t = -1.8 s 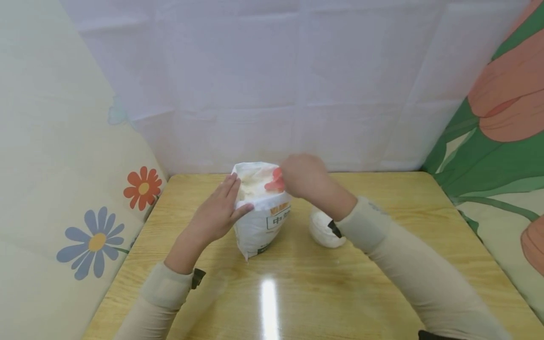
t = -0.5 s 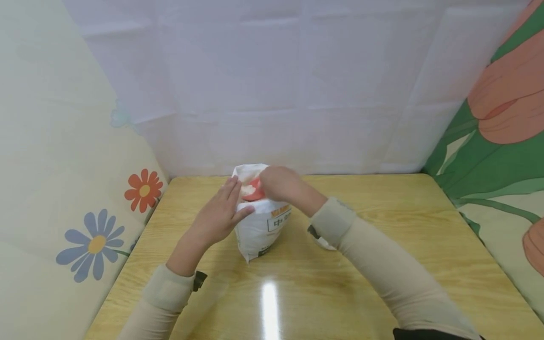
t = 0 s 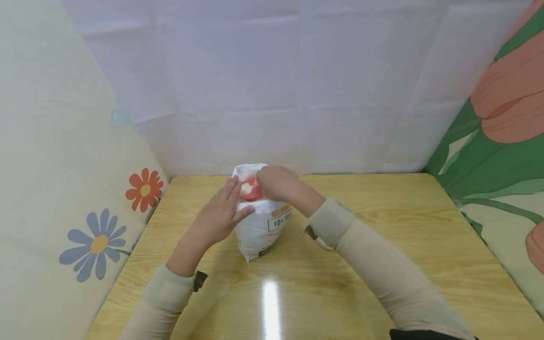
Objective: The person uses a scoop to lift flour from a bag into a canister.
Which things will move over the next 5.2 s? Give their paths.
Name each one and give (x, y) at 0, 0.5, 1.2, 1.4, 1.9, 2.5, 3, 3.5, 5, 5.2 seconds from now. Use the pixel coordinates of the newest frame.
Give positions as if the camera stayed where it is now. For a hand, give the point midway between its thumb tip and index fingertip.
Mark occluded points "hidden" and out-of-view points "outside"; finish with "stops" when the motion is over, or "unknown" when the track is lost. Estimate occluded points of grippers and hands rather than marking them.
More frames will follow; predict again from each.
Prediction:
pink plastic scoop: (253, 189) (253, 188) (265, 180) (268, 180) (270, 179) (274, 179) (289, 176) (306, 179) (341, 193) (344, 197)
right hand: (262, 189) (261, 187) (276, 185) (277, 186) (281, 187) (286, 186) (303, 182) (319, 183) (358, 200) (360, 204)

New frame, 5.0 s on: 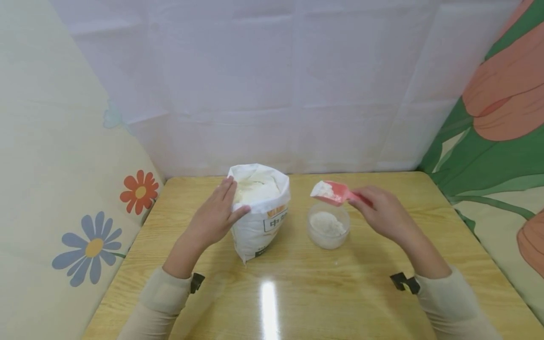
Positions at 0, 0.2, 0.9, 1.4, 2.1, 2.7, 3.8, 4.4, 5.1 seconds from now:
pink plastic scoop: (336, 193) (339, 196) (345, 204) (344, 210) (340, 216) (341, 214) (336, 201) (310, 182) (288, 179)
right hand: (353, 199) (355, 203) (360, 210) (358, 215) (353, 221) (360, 219) (354, 207) (324, 188) (302, 184)

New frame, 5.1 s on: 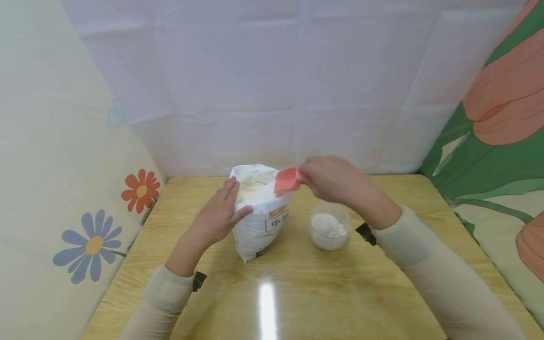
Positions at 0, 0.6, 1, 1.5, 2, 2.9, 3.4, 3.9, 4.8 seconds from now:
pink plastic scoop: (289, 179) (278, 186) (271, 188) (268, 188) (260, 190) (255, 189) (258, 186) (262, 182) (287, 177)
right hand: (303, 184) (294, 186) (286, 187) (273, 191) (264, 189) (260, 189) (266, 188) (272, 189) (299, 185)

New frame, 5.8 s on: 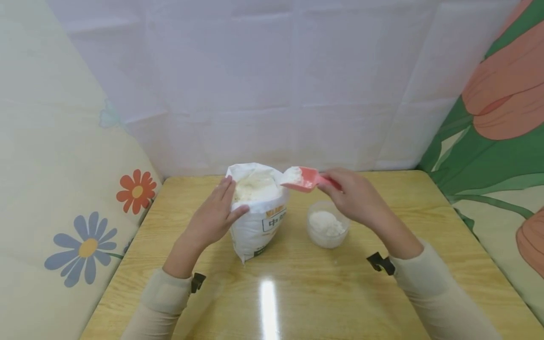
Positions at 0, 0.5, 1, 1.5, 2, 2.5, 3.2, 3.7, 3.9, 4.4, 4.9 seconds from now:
pink plastic scoop: (308, 179) (322, 184) (338, 194) (344, 201) (349, 206) (347, 213) (341, 213) (341, 214) (341, 213) (343, 212) (339, 200)
right hand: (321, 184) (339, 191) (355, 199) (360, 207) (363, 211) (360, 219) (355, 218) (357, 219) (358, 219) (359, 218) (356, 207)

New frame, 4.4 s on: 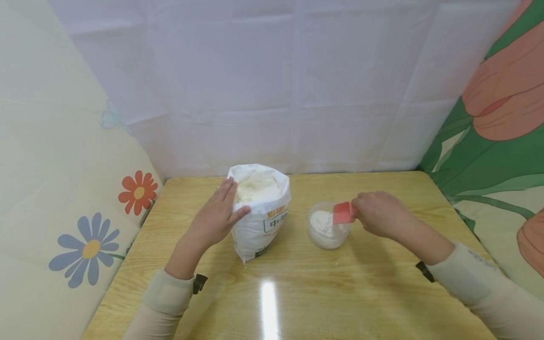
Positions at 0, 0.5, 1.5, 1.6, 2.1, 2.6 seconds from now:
pink plastic scoop: (344, 212) (341, 201) (312, 177) (308, 177) (293, 176) (282, 183)
right hand: (360, 219) (358, 208) (327, 183) (324, 182) (309, 181) (299, 183)

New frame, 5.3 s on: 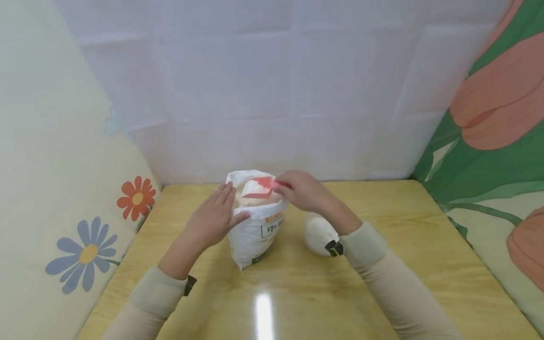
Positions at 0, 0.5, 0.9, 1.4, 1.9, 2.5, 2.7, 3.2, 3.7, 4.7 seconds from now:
pink plastic scoop: (264, 187) (269, 188) (275, 188) (288, 186) (305, 187) (331, 192) (336, 195) (344, 203) (348, 208) (351, 220)
right hand: (275, 190) (281, 193) (286, 191) (302, 191) (318, 191) (346, 199) (351, 201) (358, 208) (362, 215) (364, 225)

